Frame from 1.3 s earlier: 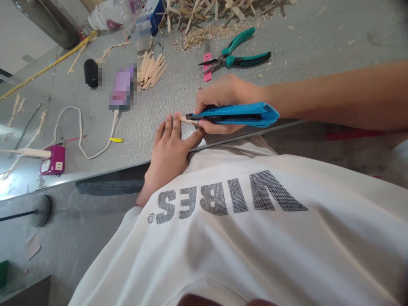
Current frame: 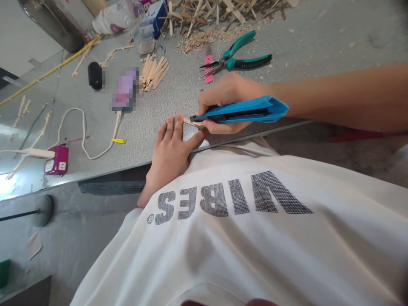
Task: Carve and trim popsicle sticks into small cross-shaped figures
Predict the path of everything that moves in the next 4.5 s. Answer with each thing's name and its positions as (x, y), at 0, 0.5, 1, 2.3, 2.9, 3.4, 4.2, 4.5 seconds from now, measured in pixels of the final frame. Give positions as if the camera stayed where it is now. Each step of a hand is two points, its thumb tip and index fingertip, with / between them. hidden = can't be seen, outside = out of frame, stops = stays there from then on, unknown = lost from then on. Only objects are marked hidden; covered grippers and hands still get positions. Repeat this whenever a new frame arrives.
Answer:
wooden popsicle stick: (192, 122) (190, 123) (191, 123) (191, 123) (192, 122) (192, 123) (185, 127) (188, 127)
left hand: (184, 144)/(199, 129) (183, 144)/(201, 127) (184, 143)/(201, 127) (184, 144)/(200, 128) (185, 144)/(200, 129) (181, 149)/(201, 128) (187, 148)/(202, 108) (189, 148)/(204, 110)

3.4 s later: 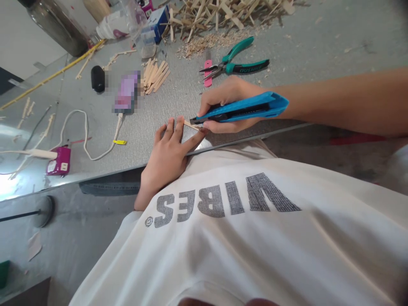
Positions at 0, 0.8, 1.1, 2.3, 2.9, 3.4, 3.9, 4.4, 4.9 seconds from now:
blue utility knife: (240, 110) (235, 108) (238, 111) (241, 114) (248, 104) (244, 101) (242, 102) (241, 102) (240, 113)
left hand: (181, 151)/(201, 131) (187, 150)/(201, 111) (188, 150)/(204, 113) (189, 144)/(200, 118) (189, 147)/(199, 117) (189, 147)/(202, 109) (190, 143)/(201, 108) (191, 144)/(200, 110) (190, 146)/(202, 112)
right hand: (206, 127)/(204, 123) (206, 127)/(199, 118) (208, 127)/(199, 118) (208, 126)/(198, 119) (210, 121)/(205, 113) (208, 118)/(201, 110) (207, 119)/(200, 111) (208, 120)/(205, 115) (207, 135)/(199, 128)

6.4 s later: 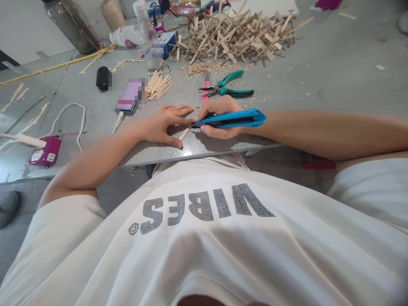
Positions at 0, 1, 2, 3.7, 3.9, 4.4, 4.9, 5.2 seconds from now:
wooden popsicle stick: (185, 133) (184, 133) (185, 133) (182, 139) (183, 140) (184, 144) (184, 147) (186, 146)
left hand: (184, 151)/(196, 124) (183, 151)/(196, 124) (185, 149)/(196, 122) (185, 130)/(190, 128) (184, 129)/(189, 128) (188, 134)/(187, 133) (189, 135)/(183, 135) (188, 134)/(181, 134)
right hand: (201, 129)/(200, 125) (202, 130)/(201, 128) (201, 132)/(197, 128) (201, 134)/(194, 129) (202, 135)/(194, 130) (204, 139)/(194, 134) stops

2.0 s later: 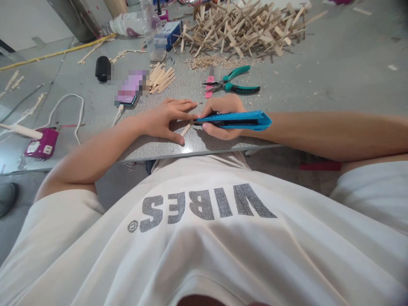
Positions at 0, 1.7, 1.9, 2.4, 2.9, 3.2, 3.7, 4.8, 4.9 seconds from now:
blue utility knife: (234, 121) (231, 123) (231, 123) (231, 123) (230, 124) (229, 121) (240, 103) (230, 118) (230, 119)
wooden popsicle stick: (186, 129) (183, 135) (184, 136) (185, 140) (185, 143) (187, 143) (194, 129) (193, 125) (193, 125)
left hand: (186, 145)/(198, 119) (186, 126)/(191, 124) (186, 125)/(191, 124) (190, 130)/(189, 130) (191, 131)/(184, 131) (190, 130)/(182, 130) (185, 123)/(180, 124) (181, 122)/(181, 126) (181, 122)/(181, 125)
right hand: (203, 128)/(199, 124) (203, 131)/(196, 125) (204, 132)/(196, 127) (206, 136)/(196, 131) (204, 139)/(193, 133) (205, 138)/(194, 132) (206, 120)/(199, 111) (203, 127)/(194, 121) (202, 127)/(194, 122)

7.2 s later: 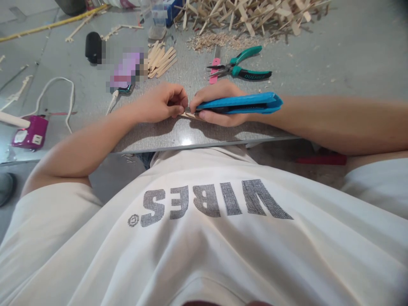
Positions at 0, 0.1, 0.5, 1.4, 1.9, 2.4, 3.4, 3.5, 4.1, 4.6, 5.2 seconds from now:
blue utility knife: (237, 105) (237, 105) (239, 106) (242, 106) (244, 108) (244, 108) (228, 115) (226, 116) (223, 118) (229, 121) (231, 118)
wooden popsicle stick: (191, 116) (191, 116) (191, 116) (192, 117) (193, 118) (194, 118) (181, 106) (179, 105) (178, 106) (182, 109) (182, 108)
left hand: (189, 117)/(186, 111) (189, 117)/(184, 110) (191, 116)/(182, 110) (177, 114)/(170, 105) (178, 113)/(172, 106) (178, 113)/(171, 105) (169, 62)/(157, 100) (166, 76)/(158, 102) (162, 85)/(156, 103) (163, 83)/(154, 102) (169, 93)/(165, 109)
right hand: (200, 116)/(190, 116) (201, 116)/(191, 117) (203, 116)/(195, 119) (208, 117)/(197, 119) (208, 118)/(199, 120) (210, 120)/(199, 121) (200, 115)/(192, 114) (198, 116)/(191, 114) (196, 120)/(188, 118) (201, 121)/(192, 120) (203, 121)/(192, 119)

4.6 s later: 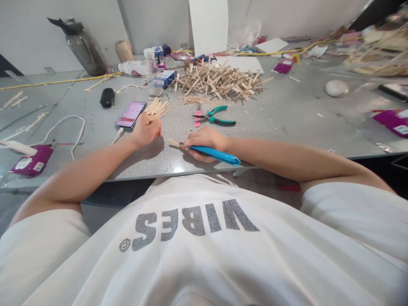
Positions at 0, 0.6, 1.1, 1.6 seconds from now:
left hand: (161, 125)/(153, 137) (165, 131)/(161, 142) (172, 141)/(168, 141) (171, 141)/(170, 140)
right hand: (190, 153)/(182, 152) (191, 153)/(183, 152) (186, 154)/(181, 151) (186, 160)/(181, 152)

